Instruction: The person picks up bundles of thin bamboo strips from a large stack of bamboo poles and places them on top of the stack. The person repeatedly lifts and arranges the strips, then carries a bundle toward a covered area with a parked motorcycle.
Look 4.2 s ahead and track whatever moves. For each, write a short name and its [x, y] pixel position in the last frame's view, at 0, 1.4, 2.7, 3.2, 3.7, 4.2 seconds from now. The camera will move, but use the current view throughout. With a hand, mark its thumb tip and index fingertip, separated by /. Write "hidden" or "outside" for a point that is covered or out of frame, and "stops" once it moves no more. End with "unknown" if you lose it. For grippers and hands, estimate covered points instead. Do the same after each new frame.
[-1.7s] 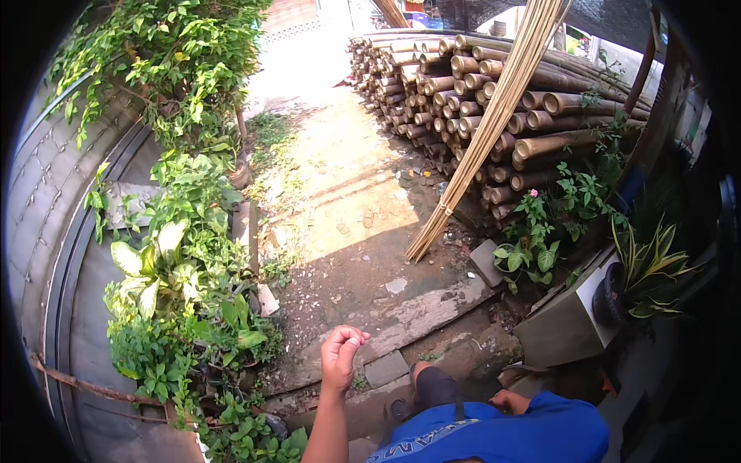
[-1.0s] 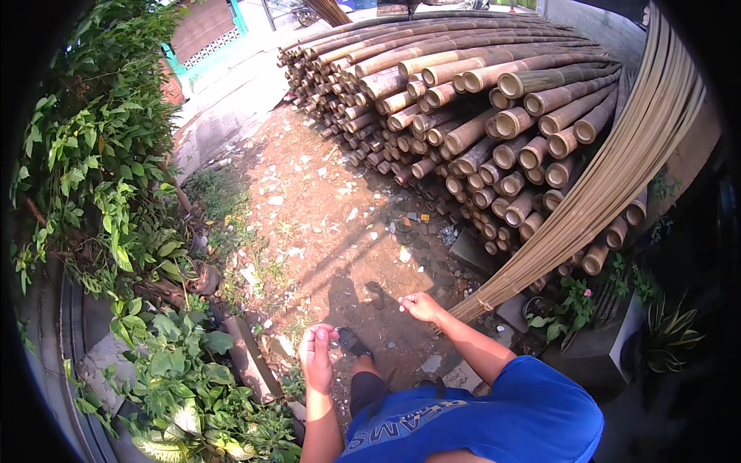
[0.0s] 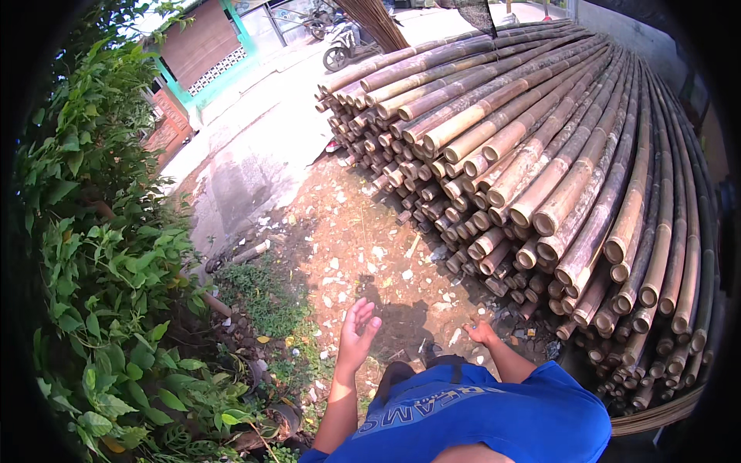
large bunch of bamboo strips: [376, 23] [376, 23] outside outside [362, 0] [389, 5]
left hand: [373, 321]/[359, 303] [312, 49]/[297, 53] outside outside outside [300, 18]/[306, 10]
right hand: [457, 328]/[467, 319] [380, 81]/[397, 79] outside outside [339, 4]/outside [359, 1]/outside

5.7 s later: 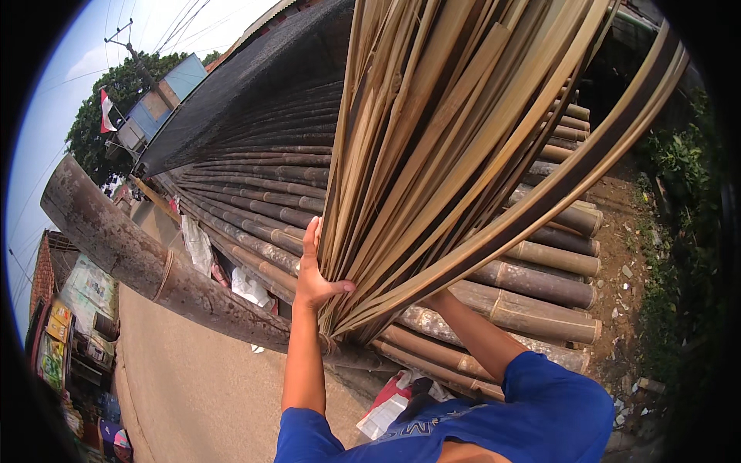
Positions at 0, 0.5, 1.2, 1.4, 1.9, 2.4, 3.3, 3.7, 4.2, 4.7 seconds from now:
large bunch of bamboo strips: [417, 174] [513, 185] [502, 180] [473, 215] [449, 227] [448, 245] [475, 214] [468, 178] [436, 204] [435, 173]
flat bamboo strip bundle tied in the middle: hidden hidden hidden hidden hidden hidden [452, 215] [448, 182] [457, 178] [457, 178]
left hand: [356, 293]/[309, 218] [382, 215]/[361, 179] [491, 109]/[468, 100] [484, 174]/[466, 156] [434, 177]/[420, 152] [349, 256]/[338, 260] [391, 232]/[386, 246] [421, 126]/[418, 128] [418, 193]/[407, 176] [425, 245]/[415, 213]
right hand: [420, 267]/[409, 243] [453, 252]/[446, 250] [524, 137]/[520, 144] [475, 186]/[495, 188] [466, 193]/[490, 184] [480, 224]/[502, 220] [440, 222]/[437, 228] [497, 127]/[507, 136] [455, 220]/[465, 216] [477, 347]/[477, 345]

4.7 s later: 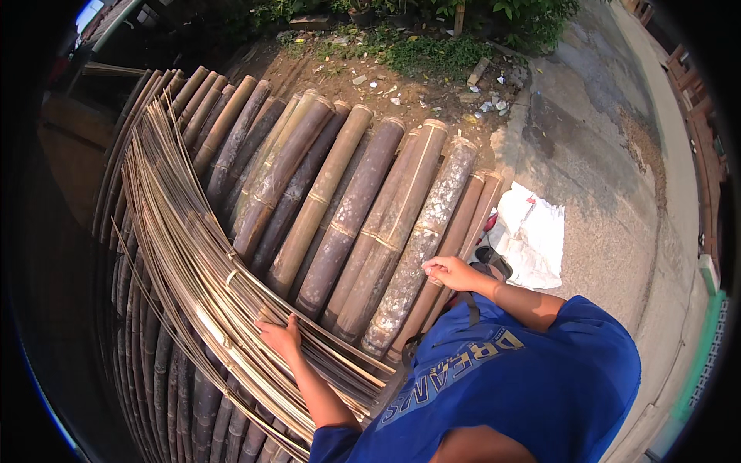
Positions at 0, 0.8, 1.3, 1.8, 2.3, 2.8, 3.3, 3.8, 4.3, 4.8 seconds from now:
large bunch of bamboo strips: [208, 272] [192, 300] [192, 300] [192, 300] [192, 300] [191, 263] [183, 228] [166, 202] stops
flat bamboo strip bundle tied in the middle: [226, 260] [226, 260] [226, 260] [226, 260] [226, 260] [190, 211] [187, 190] [179, 103] [176, 82] [203, 123]
left hand: [295, 316]/[255, 321] [337, 277]/[312, 302] [398, 238]/[383, 266] [390, 239]/[381, 269] [288, 207]/[285, 242] [241, 271]/[221, 288] [233, 244]/[218, 260] [260, 88]/[251, 101] [243, 97]/[231, 102] [212, 118]/[214, 131]
right hand: [428, 270]/[424, 269] [559, 185]/[558, 190] [513, 129]/[509, 131] [503, 88]/[507, 92] [360, 60]/[360, 63] [259, 116]/[244, 116] [261, 119]/[250, 120] [178, 101]/[172, 116] [170, 70]/[168, 77] [177, 106]/[176, 105]

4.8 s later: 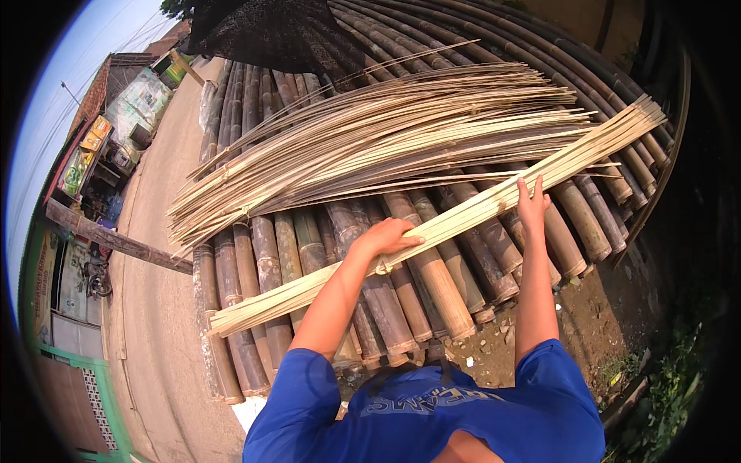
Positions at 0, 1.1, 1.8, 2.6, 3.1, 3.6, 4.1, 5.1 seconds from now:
flat bamboo strip bundle tied in the middle: [452, 222] [437, 244] [437, 236] stops
light and dark bamboo strip bundle tied at one end: hidden [357, 190] [342, 174] [384, 172] [382, 194] [391, 203] [361, 216] [397, 182]
dark bamboo strip bundle tied at one end: hidden hidden hidden hidden hidden [364, 139] [320, 159] [325, 189]
left hand: [419, 245]/[408, 239] [259, 226]/[255, 209] [208, 238]/[203, 216] [225, 259]/[220, 235] [235, 263]/[233, 245] [272, 253]/[258, 226] [286, 230]/[261, 228] [265, 179]/[299, 157]
right hand: [514, 180]/[537, 175] [389, 242]/[397, 229] [368, 139]/[359, 134] [403, 168]/[377, 158] [437, 164]/[471, 167] [435, 148]/[428, 122] [447, 120]/[435, 102] [532, 273]/[558, 250]

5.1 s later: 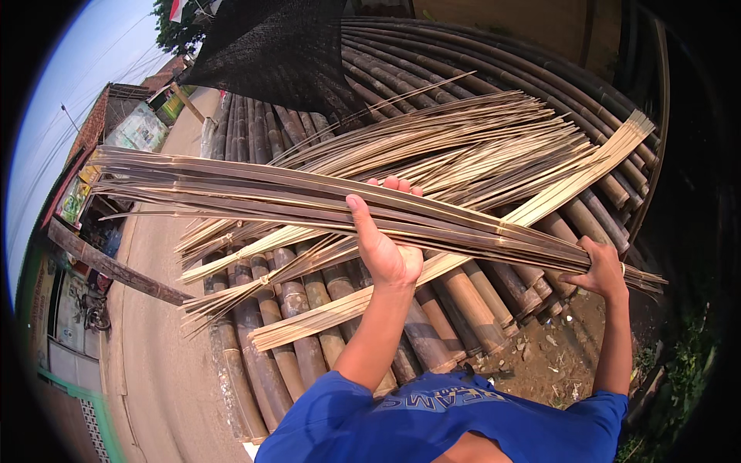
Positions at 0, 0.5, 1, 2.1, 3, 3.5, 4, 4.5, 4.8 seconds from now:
dark bamboo strip bundle tied at one end: [388, 214] [355, 191] [375, 201] [515, 365] [642, 372] [704, 273] [699, 214] [672, 166] [651, 150]
left hand: [340, 201]/[370, 182] [353, 219]/[386, 167] [405, 253]/[448, 243] [198, 357]/[233, 341] unknown
right hand: [563, 277]/[582, 254] [499, 366]/[506, 346] [501, 370]/[516, 361] [508, 366]/[530, 349] [606, 377]/[612, 364] [660, 312]/[668, 294] [685, 238]/[686, 233] [663, 216]/[663, 215] [647, 205]/[646, 205]

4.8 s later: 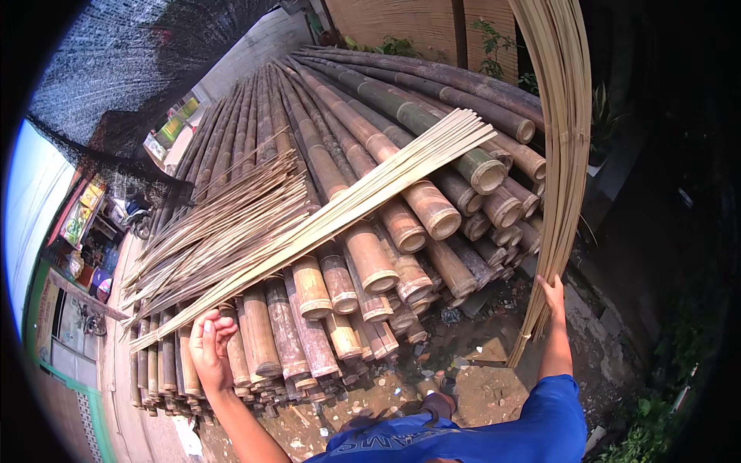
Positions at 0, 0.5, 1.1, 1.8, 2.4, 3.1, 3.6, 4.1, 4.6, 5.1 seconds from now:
large bunch of bamboo strips: [214, 237] [214, 237] [214, 237] [214, 237] [214, 237] [186, 226] [131, 263] stops
light and dark bamboo strip bundle tied at one end: [227, 267] [227, 267] [227, 267] [227, 267] [229, 283] [231, 241] [190, 263] [140, 259] [159, 260] [237, 296]
dark bamboo strip bundle tied at one end: [564, 174] [571, 175] [164, 239] [164, 239] [164, 239] [164, 239] [164, 239] [164, 239] [164, 239] hidden
left hand: [204, 323]/[213, 314] [174, 408]/[178, 398] [159, 461]/[162, 455] [139, 347]/[130, 338] [165, 314]/[157, 290] [172, 281]/[168, 265] [128, 293]/[123, 287] [94, 315]/[89, 314] [110, 314]/[101, 302] [151, 304]/[157, 295]
right hand: [537, 277]/[542, 273] [528, 282]/[542, 281] [303, 426]/[311, 423] [180, 315]/[179, 298] [170, 303]/[192, 297] [198, 242]/[214, 244] [141, 277]/[146, 272] [85, 302]/[90, 289] [90, 278]/[91, 274] [166, 267]/[183, 263]

